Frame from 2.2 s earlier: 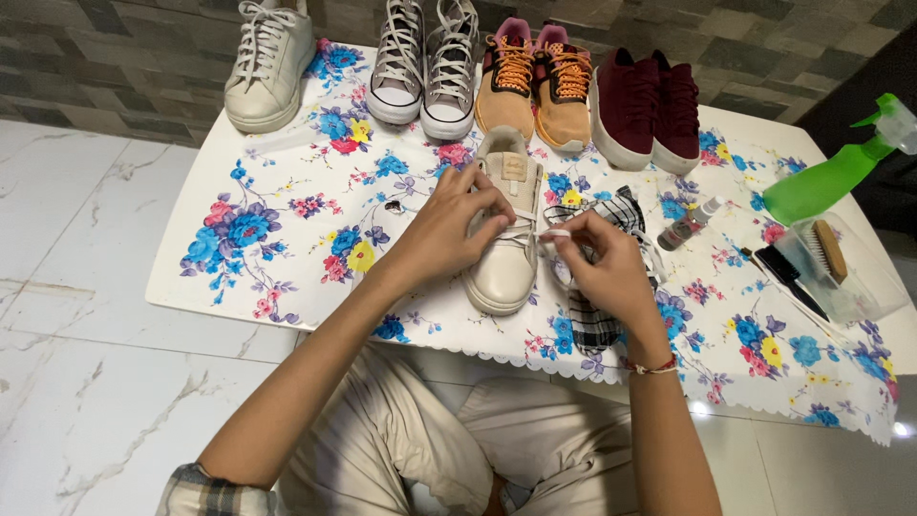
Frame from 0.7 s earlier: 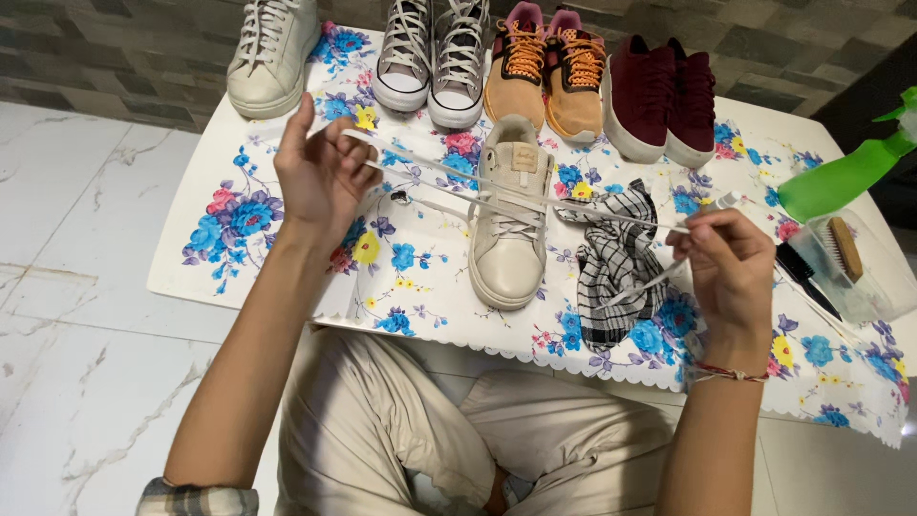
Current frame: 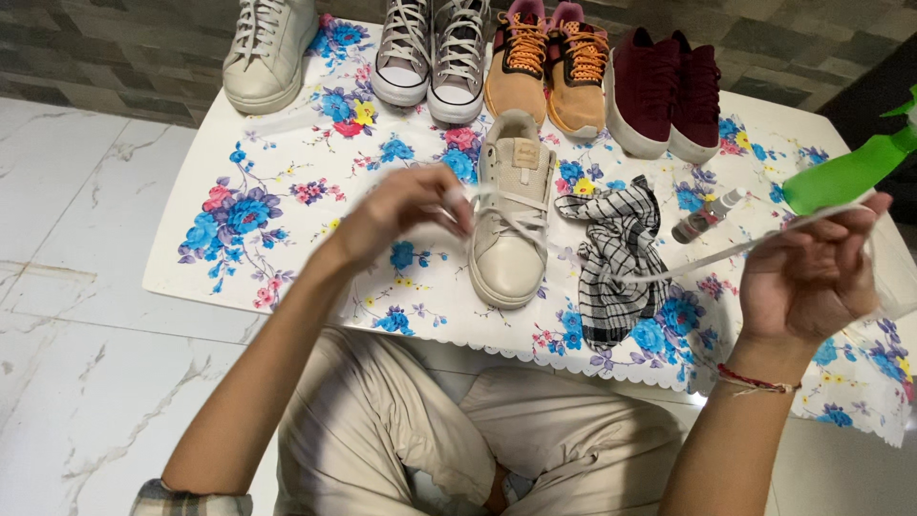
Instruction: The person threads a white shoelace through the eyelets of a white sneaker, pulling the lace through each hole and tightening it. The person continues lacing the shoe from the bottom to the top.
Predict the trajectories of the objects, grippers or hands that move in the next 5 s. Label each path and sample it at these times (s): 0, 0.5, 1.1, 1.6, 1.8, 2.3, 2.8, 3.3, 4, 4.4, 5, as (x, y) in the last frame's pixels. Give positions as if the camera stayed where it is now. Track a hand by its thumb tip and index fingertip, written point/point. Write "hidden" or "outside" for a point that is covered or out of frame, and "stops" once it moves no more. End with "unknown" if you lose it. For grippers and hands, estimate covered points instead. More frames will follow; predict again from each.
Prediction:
cream-white sneaker with tan tongue label: (512, 218) (512, 218) (512, 218) (512, 218) (512, 218) (512, 218) (512, 218) (512, 218) (512, 218) (512, 218) (533, 211)
white shoelace: (519, 222) (510, 223) (522, 218) (525, 220) (519, 219) (515, 221) (501, 219) (500, 212) (515, 213) (506, 210) (495, 208)
left hand: (435, 200)/(458, 214) (464, 198)/(459, 211) (500, 232)/(501, 225) (561, 301)/(561, 294) (496, 207)/(488, 206) (506, 218)/(489, 215) (488, 217)/(490, 214) (493, 214)/(490, 211) (478, 205)/(483, 205) (411, 186)/(415, 179) (267, 159)/(266, 155)
right hand: (853, 242)/(886, 201) (678, 213)/(672, 211) (602, 208)/(597, 201) (567, 214)/(559, 208) (540, 216)/(538, 206) (530, 206)/(527, 195) (511, 214)/(514, 206) (504, 210)/(507, 206) (562, 205)/(557, 183) (570, 239)/(570, 221) (527, 278)/(555, 217)

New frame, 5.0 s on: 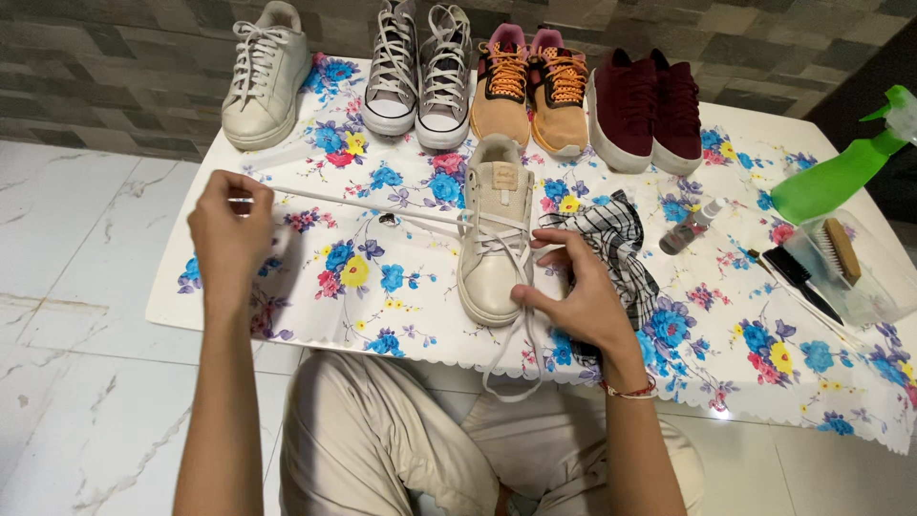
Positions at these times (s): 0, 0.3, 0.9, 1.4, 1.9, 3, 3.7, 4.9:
white shoelace: (480, 229) (481, 233) (498, 237) (477, 228) (489, 231) (481, 229) (479, 230) (460, 222)
left hand: (259, 194)/(258, 190) (251, 195)/(252, 192) (470, 231)/(470, 221) (345, 207)/(345, 202) (459, 232)/(468, 224) (422, 213)/(423, 213) (440, 229)/(444, 230) (312, 182)/(306, 189)
right hand: (510, 295)/(536, 235) (539, 257)/(529, 234) (540, 258)/(530, 229) (530, 266)/(526, 231) (530, 263)/(526, 236) (533, 267)/(528, 230) (540, 321)/(534, 321) (515, 287)/(530, 229)

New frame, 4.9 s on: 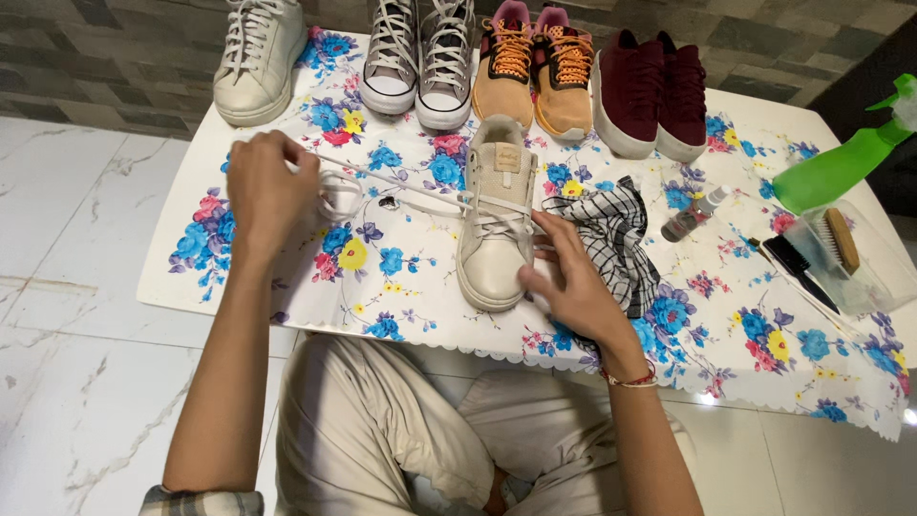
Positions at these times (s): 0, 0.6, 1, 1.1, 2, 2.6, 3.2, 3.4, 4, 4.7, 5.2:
white shoelace: (458, 205) (474, 213) (487, 215) (488, 215) (465, 203) (478, 215) (489, 220) stops
left hand: (306, 159)/(300, 167) (365, 188)/(366, 175) (466, 197)/(466, 185) (464, 204)/(462, 196) (415, 120)/(404, 149) (449, 197)/(441, 182) (481, 253)/(468, 239) (480, 250)/(469, 237) (478, 249)/(473, 237) (475, 233)/(476, 231) (476, 234)/(475, 237)
right hand: (514, 272)/(530, 212) (504, 291)/(529, 214) (503, 291)/(529, 213) (503, 291)/(529, 213) (507, 286)/(528, 211) (528, 247)/(535, 208) (517, 240)/(517, 239) (517, 236)/(517, 237) (530, 230)/(529, 231) (526, 239)/(523, 237) (536, 236)/(532, 235)

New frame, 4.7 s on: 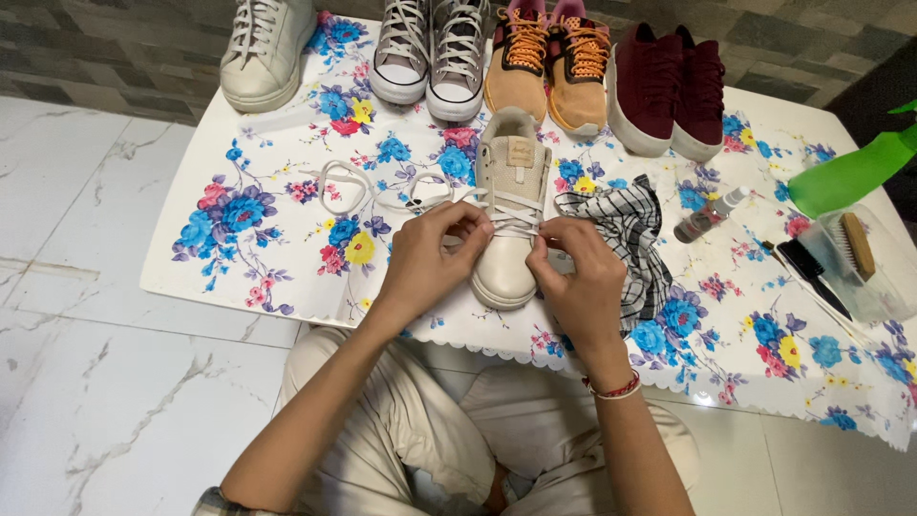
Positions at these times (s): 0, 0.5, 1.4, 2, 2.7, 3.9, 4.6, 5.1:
right hand: (541, 237)/(538, 235) (550, 234)/(547, 233) (542, 238)/(542, 234) (547, 226)/(546, 221) (548, 218)/(549, 220) (580, 208)/(578, 206) (576, 205)/(573, 200) (598, 214)/(592, 212)

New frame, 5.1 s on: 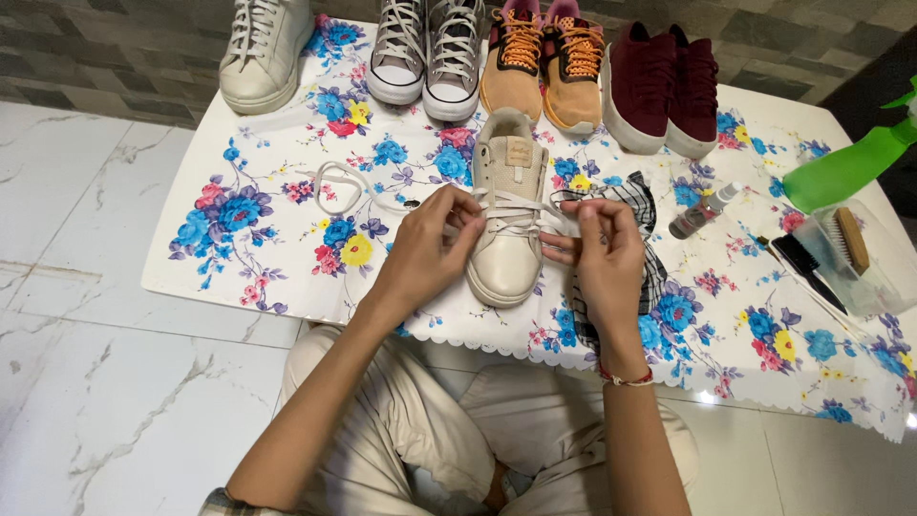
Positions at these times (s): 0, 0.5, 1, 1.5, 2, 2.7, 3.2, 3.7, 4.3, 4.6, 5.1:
white shoelace: (510, 214) (517, 211) (499, 213) (505, 212) (490, 213) (487, 214) (491, 211) (491, 211) (504, 210) stops
left hand: (482, 221)/(479, 213) (510, 225)/(499, 225) (467, 229)/(464, 227) (489, 221)/(484, 224) (460, 235)/(458, 220) (446, 225)/(442, 232) (451, 205)/(456, 214) (449, 204)/(448, 210) (490, 245)/(469, 238) (510, 280)/(467, 238) (509, 283)/(468, 239)
right hand: (592, 210)/(587, 208) (524, 251)/(555, 234) (501, 275)/(559, 253) (498, 280)/(550, 234) (500, 283)/(548, 236) (505, 282)/(539, 244) (504, 281)/(539, 248) (505, 279)/(541, 246) (536, 235)/(537, 225) (537, 237)/(539, 237) (541, 235)/(550, 229)

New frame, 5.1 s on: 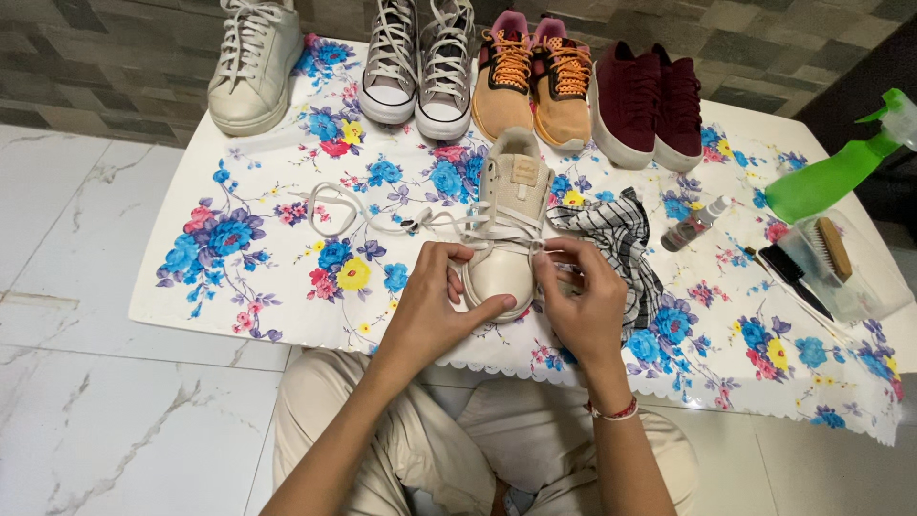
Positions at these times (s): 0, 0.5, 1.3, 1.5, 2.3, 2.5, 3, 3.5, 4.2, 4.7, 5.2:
white shoelace: (497, 229) (502, 231) (505, 231) (503, 232) (510, 236) (509, 236) (509, 237) (506, 235) (511, 240) (514, 240) (502, 233)
left hand: (510, 302)/(467, 258) (509, 302)/(468, 258) (511, 303)/(469, 259) (510, 304)/(468, 260) (512, 304)/(468, 259) (512, 304)/(469, 259) (511, 304)/(468, 259) (475, 245)/(473, 241) (486, 226)/(474, 227) (494, 212)/(498, 187) (468, 219)/(471, 209)
right hand: (540, 253)/(548, 247) (564, 253)/(561, 248) (579, 251)/(579, 247) (575, 249)/(581, 240) (596, 257)/(594, 249) (577, 261)/(574, 237) (556, 258)/(554, 259) (545, 262)/(545, 259) (501, 297)/(543, 241) stops

